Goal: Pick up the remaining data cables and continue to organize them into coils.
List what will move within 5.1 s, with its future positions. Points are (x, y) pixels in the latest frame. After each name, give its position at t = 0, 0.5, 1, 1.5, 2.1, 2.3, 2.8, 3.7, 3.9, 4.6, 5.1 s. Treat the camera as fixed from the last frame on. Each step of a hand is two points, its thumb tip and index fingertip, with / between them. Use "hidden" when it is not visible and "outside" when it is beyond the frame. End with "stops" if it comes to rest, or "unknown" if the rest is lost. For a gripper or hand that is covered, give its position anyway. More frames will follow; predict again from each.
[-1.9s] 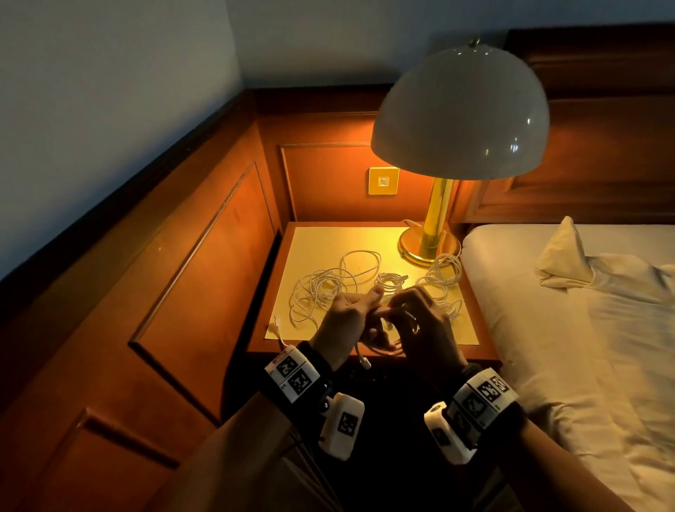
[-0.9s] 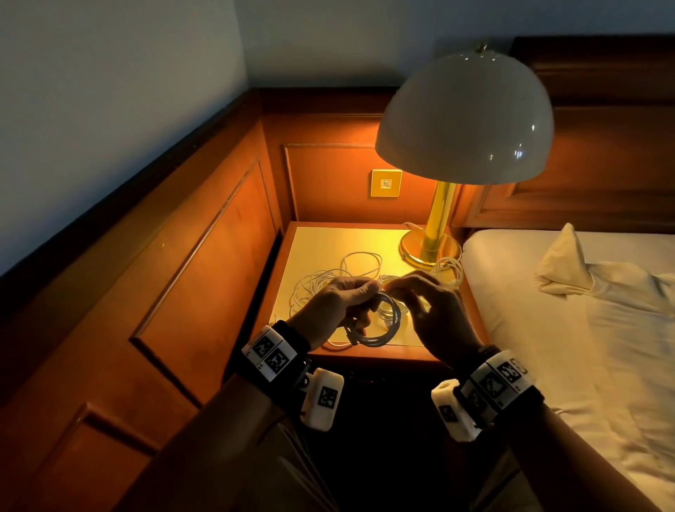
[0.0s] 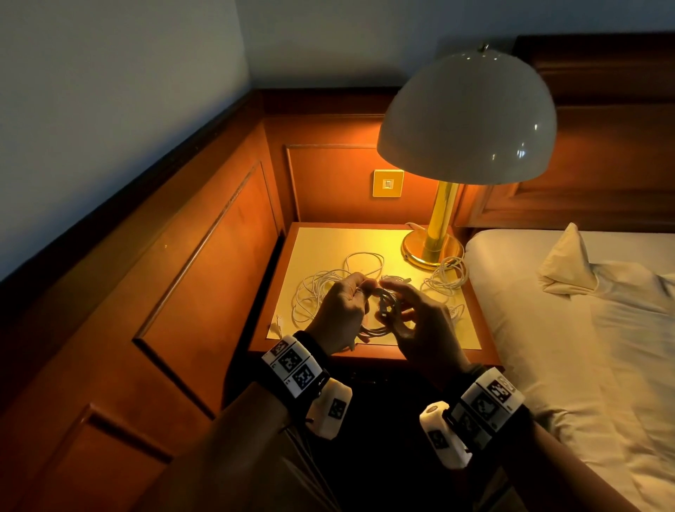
white data cable: (379, 311) (391, 310) (390, 301) (390, 302) (405, 306) (411, 308) (404, 325) (439, 311) stops
white data cable: (311, 296) (311, 296) (311, 296) (311, 296) (311, 296) (311, 296) (311, 296) (311, 296) (311, 296) (311, 296) (341, 284)
left hand: (361, 287)/(379, 290) (373, 307)/(378, 293) (363, 293)/(360, 298) (384, 301)/(369, 302) (383, 323)/(394, 325) (398, 333)/(409, 334) (375, 342)/(383, 348) (349, 325)/(355, 319) (347, 326)/(349, 318) (339, 324)/(341, 317) (336, 269)/(340, 269)
right hand: (382, 314)/(382, 279) (401, 299)/(398, 295) (400, 301)/(397, 286) (404, 283)/(399, 291) (422, 277)/(403, 287) (427, 273)/(409, 281) (420, 299)/(411, 300) (459, 303)/(454, 310) (454, 298)/(453, 308) (395, 306)/(396, 299) (342, 277)/(351, 265)

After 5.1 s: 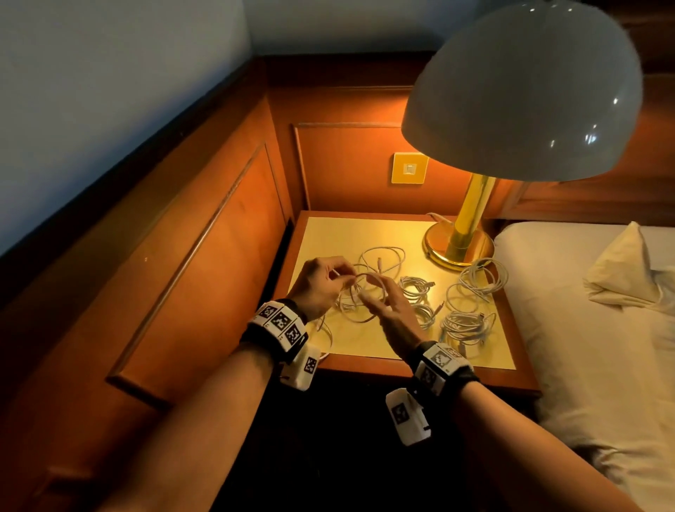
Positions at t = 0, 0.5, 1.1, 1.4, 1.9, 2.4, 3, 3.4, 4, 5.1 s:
white data cable: (356, 292) (309, 286) (369, 297) (380, 285) (395, 386) (390, 322) (395, 346) (412, 362) (391, 354) (392, 353)
left hand: (352, 277)/(356, 277) (311, 272)/(315, 272) (354, 345)/(351, 341) (336, 281)/(328, 295) (345, 310)/(360, 320) (352, 355)/(365, 338) (394, 314)/(409, 334) (417, 330)/(445, 362) (407, 332)/(419, 342) (411, 346)/(421, 347)
right hand: (358, 292)/(369, 272) (342, 306)/(338, 296) (403, 327)/(392, 319) (418, 335)/(408, 329) (436, 405)/(407, 348) (422, 331)/(406, 323) (426, 328)/(419, 317) (421, 332)/(419, 340) (397, 397)/(403, 403) (399, 402)/(397, 407)

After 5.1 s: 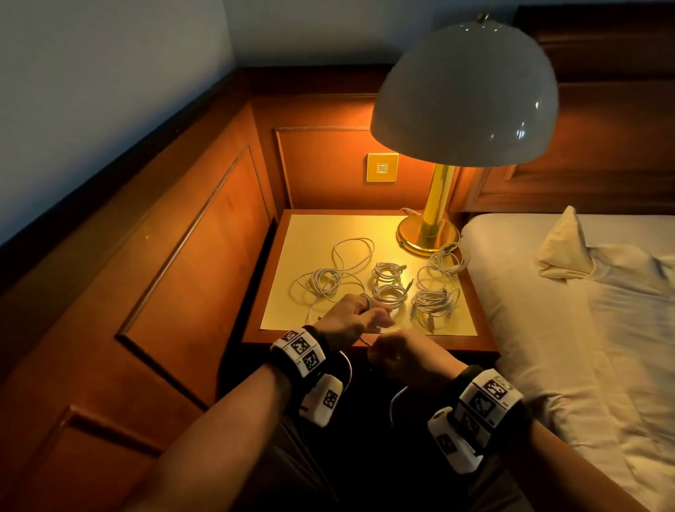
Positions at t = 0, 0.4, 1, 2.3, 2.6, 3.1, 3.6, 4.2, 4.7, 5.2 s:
white data cable: (366, 319) (382, 314) (355, 307) (379, 312) (374, 337) (375, 313) (379, 305) (383, 299) (370, 293) (381, 293)
left hand: (382, 311)/(391, 312) (386, 300)/(407, 330) (376, 296)/(385, 296) (392, 318)/(382, 329) (374, 337)/(378, 356) (380, 271)/(378, 323) (369, 285)/(382, 287) (371, 276)/(378, 265) (357, 269)/(363, 262) (366, 272)/(376, 267)
right hand: (373, 357)/(371, 363) (394, 308)/(395, 299) (368, 348)/(363, 347) (380, 345)/(378, 349) (380, 343)/(378, 334) (383, 305)/(377, 303) (393, 283)/(393, 290) (401, 281)/(389, 271) (381, 299)/(374, 286) (385, 282)/(380, 285)

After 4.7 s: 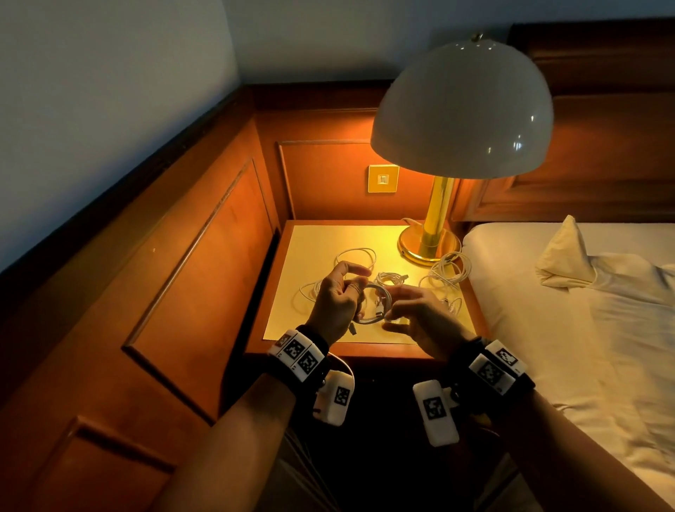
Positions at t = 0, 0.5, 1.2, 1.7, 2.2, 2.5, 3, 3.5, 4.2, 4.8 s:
white data cable: (371, 303) (383, 303) (385, 304) (385, 302) (397, 299) (393, 295) (406, 306) (405, 316) (395, 312) (360, 322)
left hand: (359, 280)/(364, 273) (368, 283)/(377, 278) (351, 282)/(354, 285) (377, 290)/(363, 285) (387, 284)/(380, 287) (393, 291)/(400, 299) (389, 328)/(405, 332) (392, 331)/(400, 342) (373, 328)/(377, 341) (326, 300)/(337, 297)
right hand: (383, 309)/(375, 297) (387, 293)/(382, 295) (390, 291)/(387, 288) (398, 288)/(388, 295) (412, 283)/(401, 290) (406, 279)/(394, 286) (410, 269)/(407, 276) (411, 278)/(406, 286) (404, 284)/(401, 291) (374, 305)/(373, 313)

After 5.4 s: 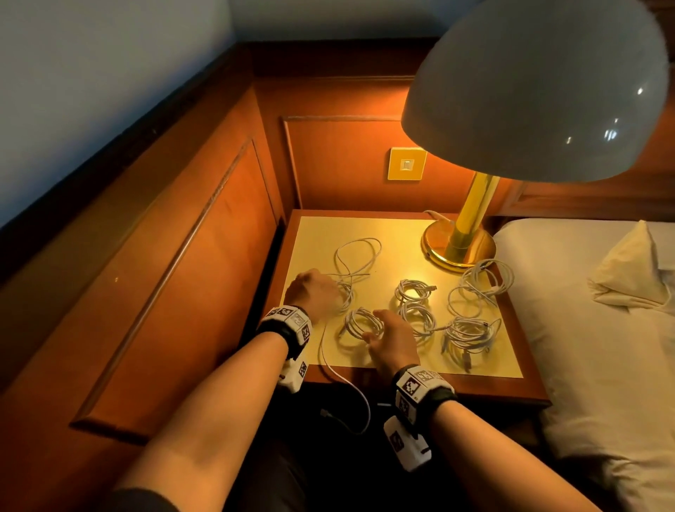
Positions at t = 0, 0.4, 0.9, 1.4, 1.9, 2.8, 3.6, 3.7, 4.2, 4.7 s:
white data cable: (350, 268) (343, 252) (321, 357) (278, 288) (283, 278) (373, 324) outside outside outside outside
small coiled white cable: (341, 295) (341, 295) (341, 295) (341, 295) (341, 295) (326, 320) (330, 351) stops
left hand: (337, 290)/(333, 290) (303, 217)/(304, 216) (307, 262)/(312, 258) (264, 292)/(261, 283) (287, 308)/(273, 282) (309, 321)/(317, 324) (342, 372)/(345, 352) (330, 360)/(324, 318) (414, 446)/(398, 442) (336, 343)/(346, 358)
right hand: (365, 334)/(375, 312) (364, 298)/(376, 275) (330, 297)/(342, 267) (345, 294)/(335, 301) (354, 271)/(340, 272) (413, 298)/(399, 300) (423, 382)/(424, 393) (420, 386)/(422, 401) (420, 365)/(414, 386) (419, 466)/(412, 461)

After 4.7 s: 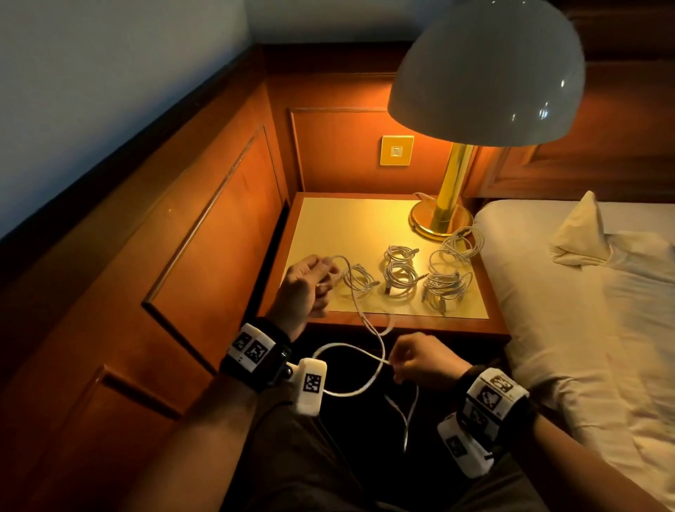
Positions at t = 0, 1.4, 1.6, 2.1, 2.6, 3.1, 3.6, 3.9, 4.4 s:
white data cable: (371, 336) (381, 293) (358, 294) (371, 284) (370, 299) (359, 284) (381, 277) (398, 279) (368, 288)
left hand: (331, 263)/(338, 276) (359, 239)/(372, 236) (358, 241)/(370, 240) (340, 240)/(359, 249) (353, 243)/(378, 260) (371, 250)/(394, 252) (387, 271)/(401, 293) (392, 259)/(408, 280) (384, 280)/(392, 283)
right hand: (396, 368)/(391, 364) (385, 302)/(382, 310) (368, 311)/(363, 309) (391, 282)/(392, 287) (376, 293)/(386, 254) (371, 296)/(358, 292) (390, 273)/(394, 273) (394, 255)/(383, 260) (374, 327)/(369, 328)

